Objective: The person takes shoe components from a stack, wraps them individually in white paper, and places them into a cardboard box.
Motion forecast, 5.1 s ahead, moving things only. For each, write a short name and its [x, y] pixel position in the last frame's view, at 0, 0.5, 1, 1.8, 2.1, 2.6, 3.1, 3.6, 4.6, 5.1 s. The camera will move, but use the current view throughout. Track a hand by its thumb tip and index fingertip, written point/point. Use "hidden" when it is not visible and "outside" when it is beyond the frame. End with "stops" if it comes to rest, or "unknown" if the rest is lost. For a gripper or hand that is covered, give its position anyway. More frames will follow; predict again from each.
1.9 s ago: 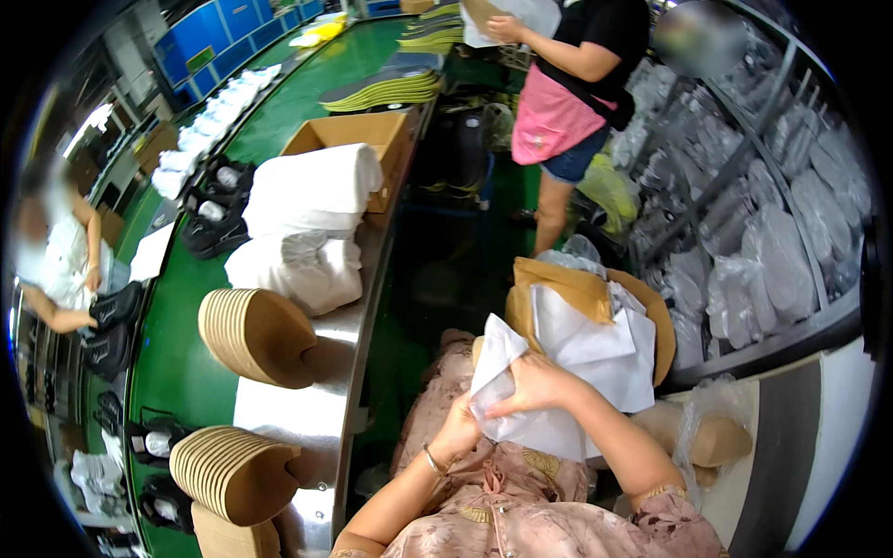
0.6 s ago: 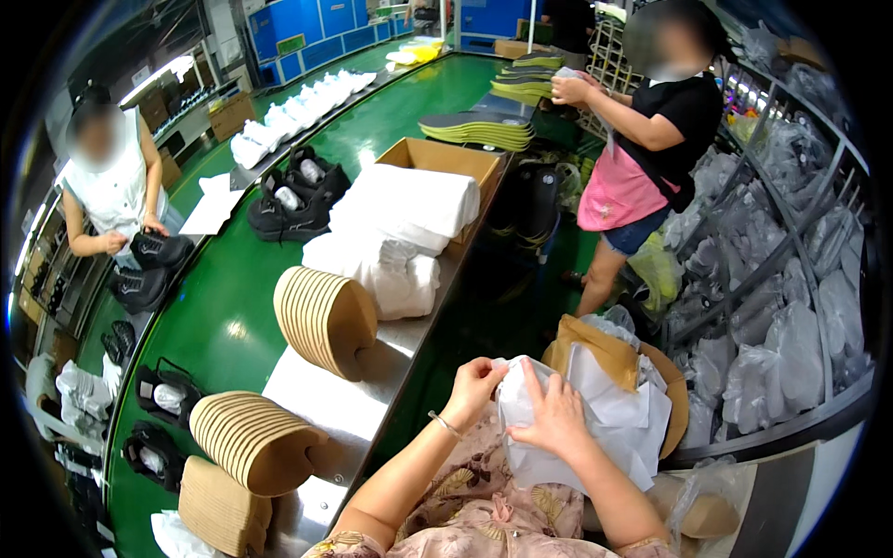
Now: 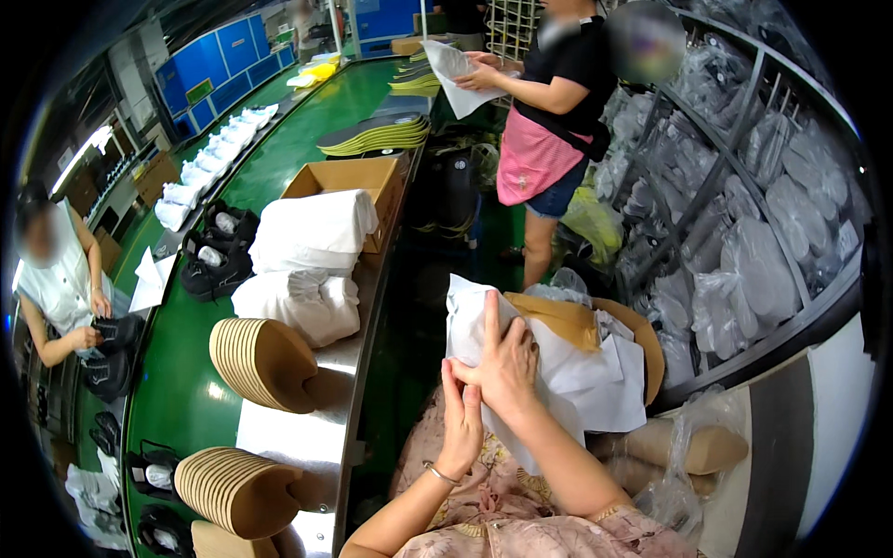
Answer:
shoe insert wrapped in white paper: [491, 356] [470, 379] [470, 399] [464, 393] [469, 388] [468, 377] [476, 370] [474, 357] [443, 350] [448, 354]
left hand: [470, 388]/[448, 362] [453, 378]/[443, 361] [419, 381]/[465, 371] [421, 384]/[475, 369] [426, 373]/[475, 364] [450, 373]/[473, 362] [440, 348]/[469, 348] [440, 344]/[463, 338] [425, 355]/[451, 336] [414, 358]/[465, 338]
right hand: [459, 362]/[496, 293] [483, 363]/[489, 325] [501, 363]/[481, 366] [502, 354]/[486, 354] [501, 355]/[486, 354] [519, 342]/[513, 336] [560, 406]/[548, 391] [514, 414]/[515, 396] [501, 378]/[521, 346] [493, 386]/[483, 378]

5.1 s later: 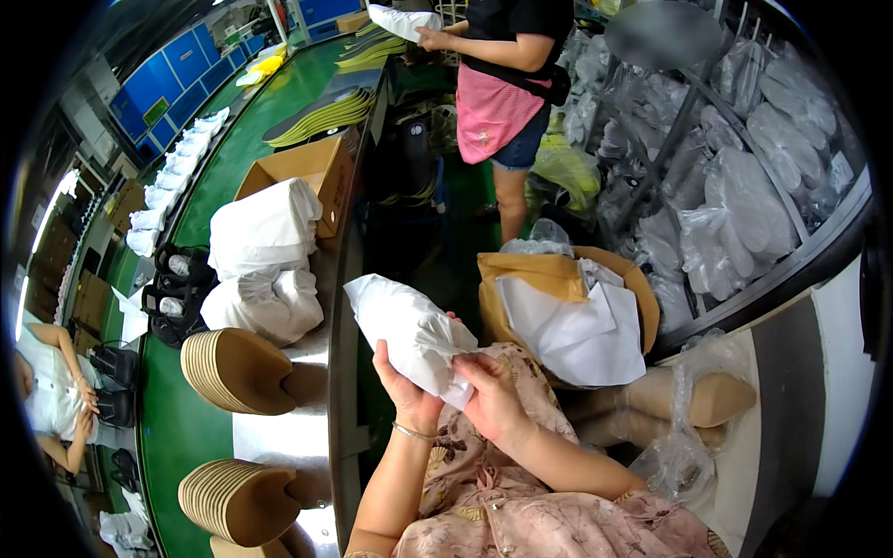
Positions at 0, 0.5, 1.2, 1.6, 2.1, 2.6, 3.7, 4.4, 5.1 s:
shoe insert wrapped in white paper: [410, 332] [398, 331] [419, 327] [404, 325] [409, 343] [238, 255] [244, 294] stops
left hand: [377, 342]/[429, 312] [379, 349]/[417, 320] [423, 368]/[444, 338] [421, 366]/[423, 332] [334, 333]/[295, 311] [170, 253]/[180, 255] [285, 398]/[244, 382] [216, 491]/[206, 474] [227, 499]/[213, 477]
right hand: [461, 360]/[450, 353] [471, 353]/[459, 335] [497, 330]/[474, 330] [448, 397]/[490, 322] [464, 392]/[481, 320] [252, 274]/[274, 203] [294, 298]/[281, 235] [256, 499]/[271, 511] [267, 508]/[269, 518]

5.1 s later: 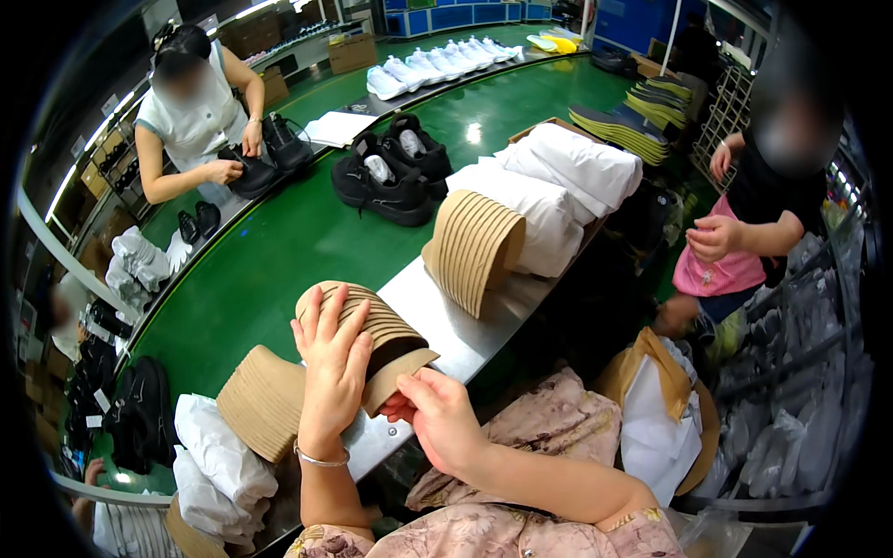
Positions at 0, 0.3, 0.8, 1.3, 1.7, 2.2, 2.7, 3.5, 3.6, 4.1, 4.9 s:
brown cardboard shoe insert: [398, 374] [474, 406] [624, 450] [582, 435] [571, 434] [570, 420] [599, 426] [574, 373] [566, 366] [571, 347] [549, 394]
white wrapping paper sheet: hidden hidden hidden hidden hidden [683, 414] [733, 419] [608, 413] [606, 412] [572, 415] [688, 313]
left hand: [366, 336]/[368, 308] [355, 335]/[351, 304] [601, 413]/[604, 418] [575, 403]/[578, 412] [565, 403]/[566, 414] [568, 394]/[561, 402] [589, 409]/[588, 409] [563, 401]/[564, 400] [554, 392]/[558, 395] [543, 369]/[555, 372] [537, 380]/[539, 384]
right hand: [406, 377]/[393, 385] [536, 407]/[512, 406] [666, 398]/[661, 411] [647, 462]/[643, 462] [659, 450]/[662, 451] [674, 412]/[674, 408] [699, 447]/[713, 445] [577, 480]/[572, 463] [586, 482]/[586, 463] [642, 432]/[647, 420] [681, 353]/[689, 341]

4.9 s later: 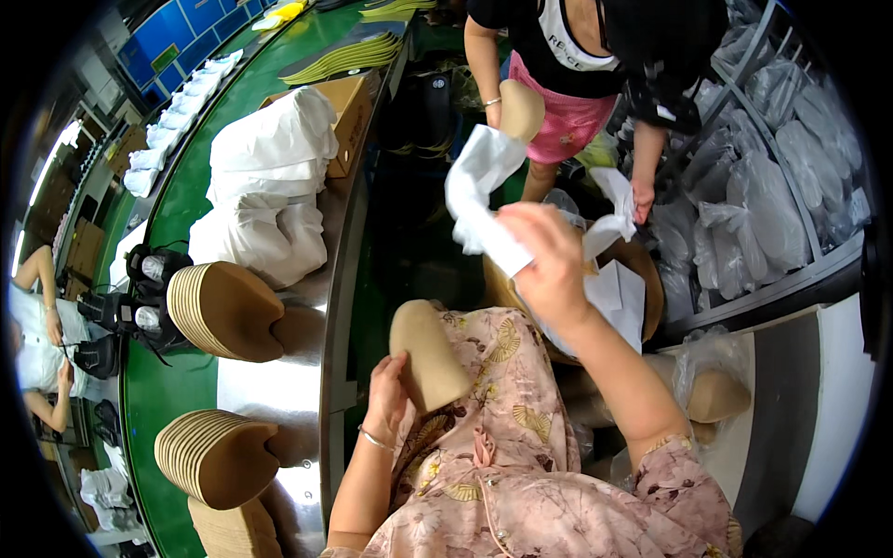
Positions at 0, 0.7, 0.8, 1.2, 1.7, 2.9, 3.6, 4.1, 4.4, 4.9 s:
white wrapping paper sheet: [484, 195] [485, 349] [488, 347] [503, 344] [504, 354] [505, 382] [513, 391] [511, 349] [483, 323] [473, 329]
left hand: [404, 351]/[412, 350] [448, 332]/[472, 321] [450, 334]/[472, 323] [469, 354]/[482, 344] [442, 354]/[465, 352] [498, 409]/[482, 404] [513, 398]/[491, 394] [499, 348]/[475, 330] [448, 315]/[468, 312] [421, 306]/[465, 298]
right hand: [510, 245]/[507, 228] [536, 431]/[511, 420] [526, 420]/[506, 400] [485, 386]/[483, 347] [489, 395]/[488, 353] [496, 430]/[495, 389] [519, 376]/[530, 367] [548, 327]/[534, 318] [528, 291]/[499, 288] [504, 287]/[479, 288]

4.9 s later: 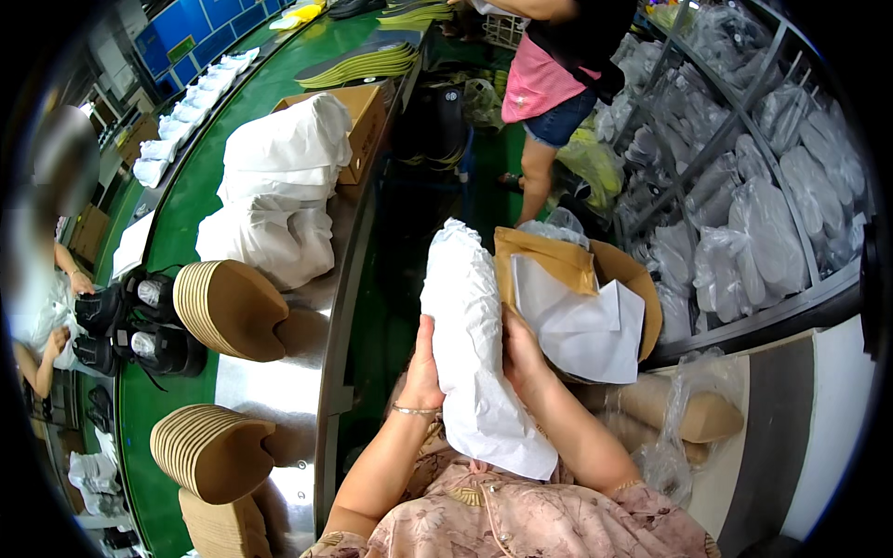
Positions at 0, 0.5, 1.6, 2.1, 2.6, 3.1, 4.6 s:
white wrapping paper sheet: [472, 342] [472, 346] [468, 323] [432, 319] [436, 312] [414, 300] [405, 300]
left hand: [422, 317]/[465, 311] [426, 324]/[469, 314] [410, 307]/[448, 297] [401, 304]/[436, 296] [421, 300]/[446, 299] [422, 291]/[451, 294] [371, 312]/[421, 288]
right hand: [504, 302]/[479, 301] [492, 305]/[483, 310] [545, 382]/[549, 306] [492, 342]/[490, 290] [486, 353]/[477, 267] [471, 354]/[447, 276] [469, 340]/[458, 336]

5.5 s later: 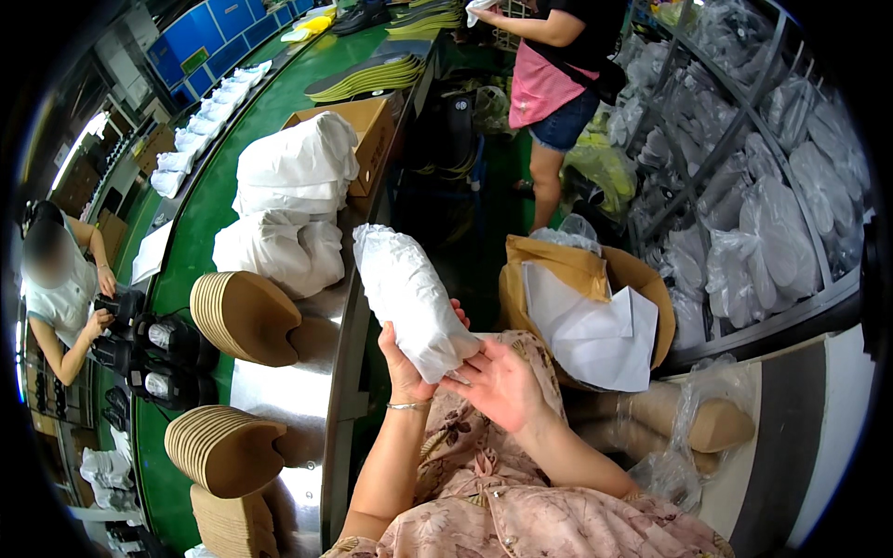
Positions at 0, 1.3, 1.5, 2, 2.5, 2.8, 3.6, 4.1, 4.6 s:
white wrapping paper sheet: [412, 300] [447, 302] [456, 318] [422, 342] [260, 217] [240, 221] [246, 239] stops
left hand: [384, 319]/[437, 293] [432, 337]/[423, 317] [414, 331]/[379, 306] [330, 294]/[363, 285] [204, 302]/[213, 270] [209, 325]/[192, 315] [232, 317]/[211, 309] [247, 454]/[223, 439] [209, 442]/[201, 421]
right hand: [486, 340]/[460, 331] [481, 345]/[520, 309] [493, 362]/[529, 316] [481, 364]/[504, 296] [298, 196]/[330, 160] [265, 221]/[290, 172] [281, 250]/[300, 184] [303, 384]/[302, 379] [225, 458]/[215, 453]

